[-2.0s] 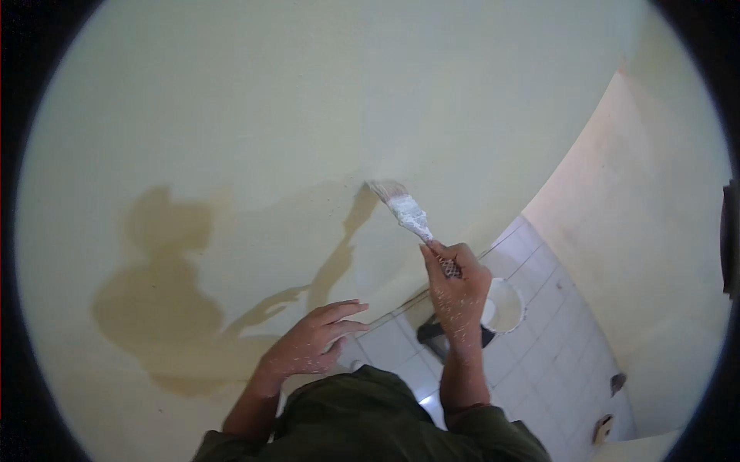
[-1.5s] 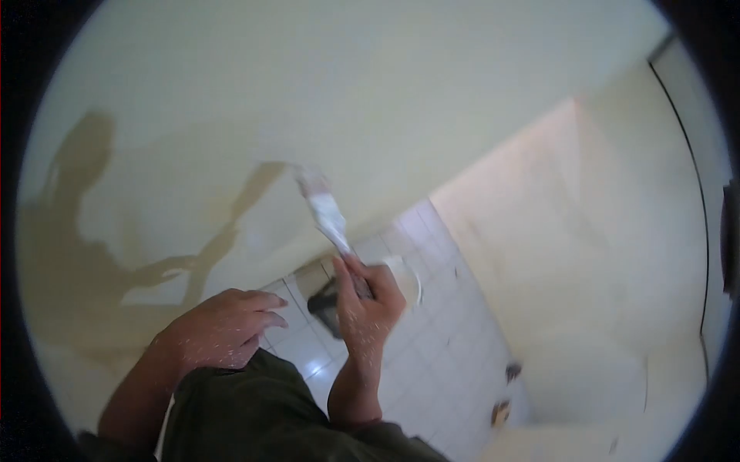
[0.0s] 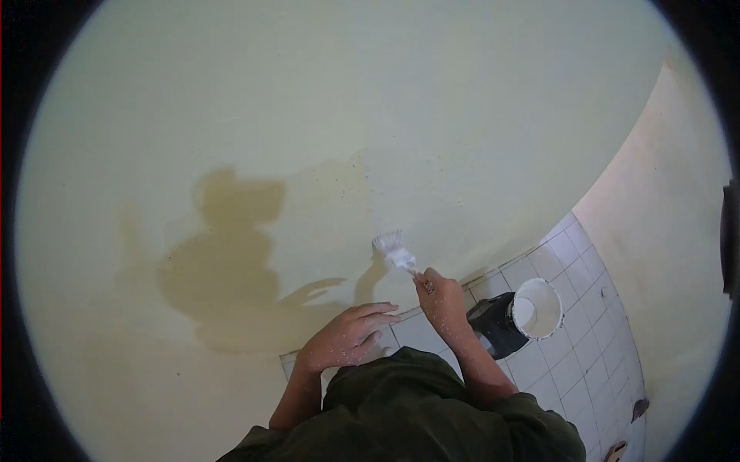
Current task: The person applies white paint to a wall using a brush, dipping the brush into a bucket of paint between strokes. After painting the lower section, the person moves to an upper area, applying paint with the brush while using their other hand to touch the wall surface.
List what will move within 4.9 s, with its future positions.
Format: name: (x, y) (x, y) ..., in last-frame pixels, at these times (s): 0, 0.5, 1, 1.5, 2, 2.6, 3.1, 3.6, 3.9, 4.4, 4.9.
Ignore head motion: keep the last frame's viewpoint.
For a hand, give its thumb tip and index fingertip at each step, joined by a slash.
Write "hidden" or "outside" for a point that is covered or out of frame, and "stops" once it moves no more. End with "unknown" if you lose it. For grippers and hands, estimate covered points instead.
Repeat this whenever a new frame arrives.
paint-covered paintbrush: (401, 259) (441, 181) (399, 272) (435, 194) (396, 256) (412, 230) (403, 217) (404, 265) (430, 182) (402, 250) (404, 283)
left hand: (378, 334)/(399, 320) (380, 327)/(400, 312) (387, 325)/(405, 313) (389, 330)/(408, 317) (381, 329)/(400, 315) (391, 326)/(411, 315) (383, 328)/(401, 315) (389, 328)/(407, 315) (385, 324)/(406, 310) (377, 328)/(393, 314) (372, 332)/(389, 320)
right hand: (416, 279)/(428, 284) (454, 226)/(468, 241) (416, 284)/(426, 287) (447, 227)/(458, 228) (409, 277)/(418, 281) (423, 250)/(433, 252) (416, 246)/(429, 258) (413, 275)/(420, 276) (446, 208)/(455, 209) (414, 276)/(425, 281) (411, 293)/(420, 295)

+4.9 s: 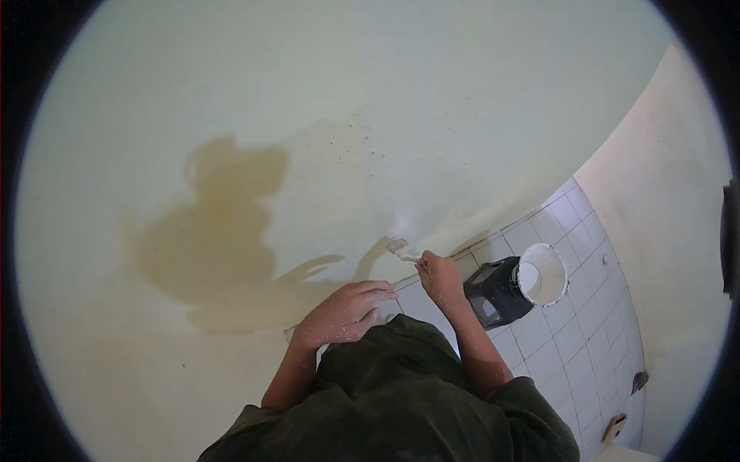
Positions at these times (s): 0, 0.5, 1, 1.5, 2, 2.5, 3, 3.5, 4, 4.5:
paint-covered paintbrush: (408, 253) (405, 211) (418, 134) (391, 233) (399, 251) (400, 165) (402, 243) (438, 135) (416, 162) (402, 247)
left hand: (378, 310)/(395, 297) (362, 318)/(379, 307) (354, 328)/(371, 317) (353, 331)/(374, 321) (359, 335)/(381, 327) (359, 336)/(381, 327) (351, 335)/(374, 325) (361, 341)/(386, 333) (361, 340)/(386, 327) (348, 336)/(370, 325)
right hand: (416, 264)/(426, 265) (422, 234)/(435, 235) (432, 189)/(449, 202) (403, 258)/(414, 265) (408, 277)/(418, 275) (412, 207)/(423, 217) (409, 260)/(419, 261) (442, 198)/(455, 204) (425, 209)/(439, 220) (410, 272)/(420, 271)

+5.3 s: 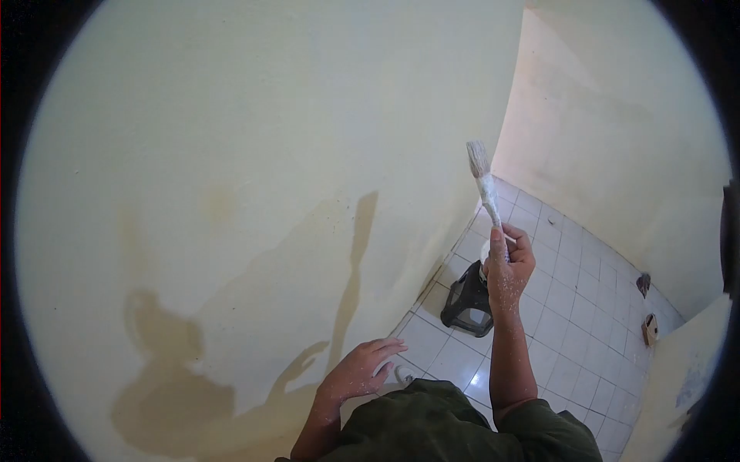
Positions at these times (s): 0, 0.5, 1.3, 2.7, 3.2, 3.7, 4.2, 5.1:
paint-covered paintbrush: (487, 194) (404, 300) (381, 240) (397, 277) (404, 195) (396, 266) (376, 216) (395, 203)
left hand: (390, 365)/(405, 349) (387, 372)/(406, 356) (372, 366)/(386, 350) (396, 320)/(406, 302) (402, 325)/(413, 311) (399, 322)/(409, 308) (402, 311)/(409, 300) (416, 308)/(423, 299)
right hand: (491, 232)/(492, 229) (416, 311)/(424, 309) (396, 262)/(403, 265) (406, 286)/(409, 287) (420, 220)/(419, 208) (410, 274)/(407, 270) (401, 250)/(388, 225) (420, 227)/(413, 201)

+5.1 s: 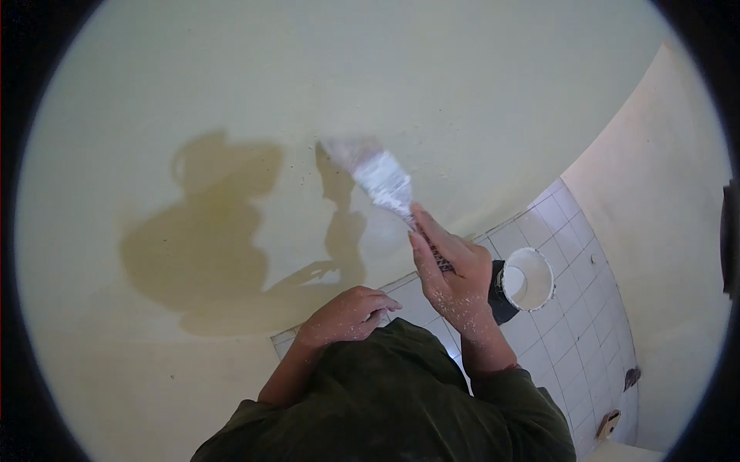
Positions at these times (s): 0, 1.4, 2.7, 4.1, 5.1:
paint-covered paintbrush: (390, 189) (395, 196) (395, 258) (381, 208) (395, 228)
left hand: (381, 314)/(396, 307) (369, 319)/(387, 311) (346, 339)/(368, 327) (342, 341)/(364, 326) (345, 344)/(365, 333)
right hand: (411, 240)/(417, 198) (405, 243)/(406, 204) (406, 271)/(414, 273) (398, 231)/(409, 230) (401, 242)/(415, 249)

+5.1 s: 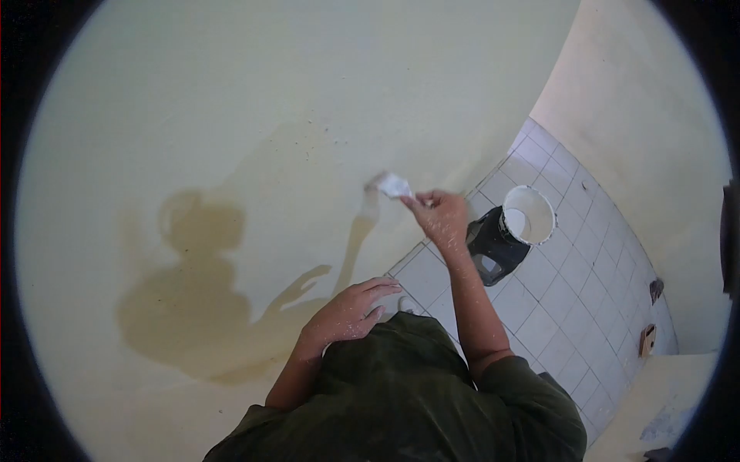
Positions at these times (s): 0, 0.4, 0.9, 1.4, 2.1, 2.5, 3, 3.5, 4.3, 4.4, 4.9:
paint-covered paintbrush: (395, 187) (391, 175) (405, 212) (399, 136) (378, 143) (372, 190) (377, 192) (365, 129) outside (344, 25) (392, 194)
left hand: (383, 309)/(398, 292) (387, 311)/(405, 291) (384, 305)/(401, 285) (386, 304)/(403, 286) (374, 312)/(391, 291) (366, 312)/(381, 291) (367, 317)/(385, 298) (298, 268)/(307, 240) (331, 302)/(346, 285) (331, 303)/(346, 286) (333, 308)/(348, 292)
right hand: (405, 197)/(419, 202) (399, 193)/(406, 194) (410, 220)/(422, 224) (410, 155)/(422, 172) (394, 166)/(407, 170) (385, 212)/(394, 220) (388, 204)/(399, 204) (379, 163)/(395, 174) outside (380, 61)/(408, 72) (407, 209)/(418, 206)

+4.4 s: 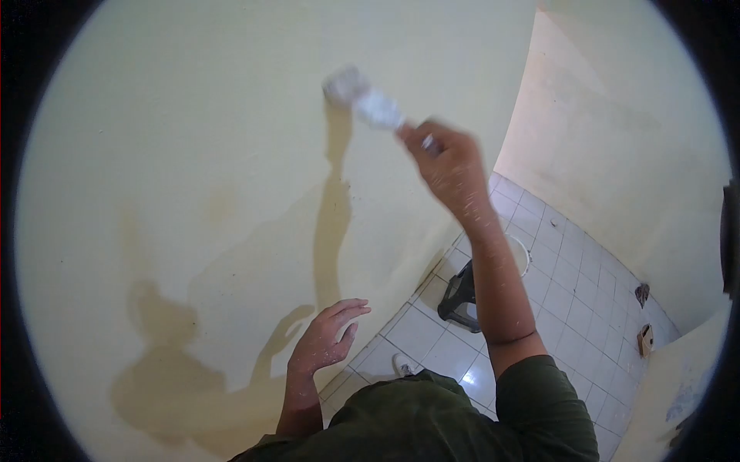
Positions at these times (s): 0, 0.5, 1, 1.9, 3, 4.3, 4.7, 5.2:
paint-covered paintbrush: (379, 111) (391, 242) (376, 189) (367, 192) (549, 332) (495, 271) (491, 278) (494, 271)
left hand: (356, 327)/(369, 310) (357, 332)/(370, 316) (377, 348)/(393, 332) (365, 372)/(381, 357) (423, 353)/(441, 346) (508, 239)/(512, 235) (506, 246)/(510, 242) (505, 247)/(508, 244)
right hand: (402, 136)/(416, 143) (405, 253)/(413, 250) (391, 208)/(406, 221) (380, 214)/(391, 218) (546, 347)/(543, 355) (499, 270)/(498, 274) (493, 279)/(493, 284) (495, 272)/(495, 276)

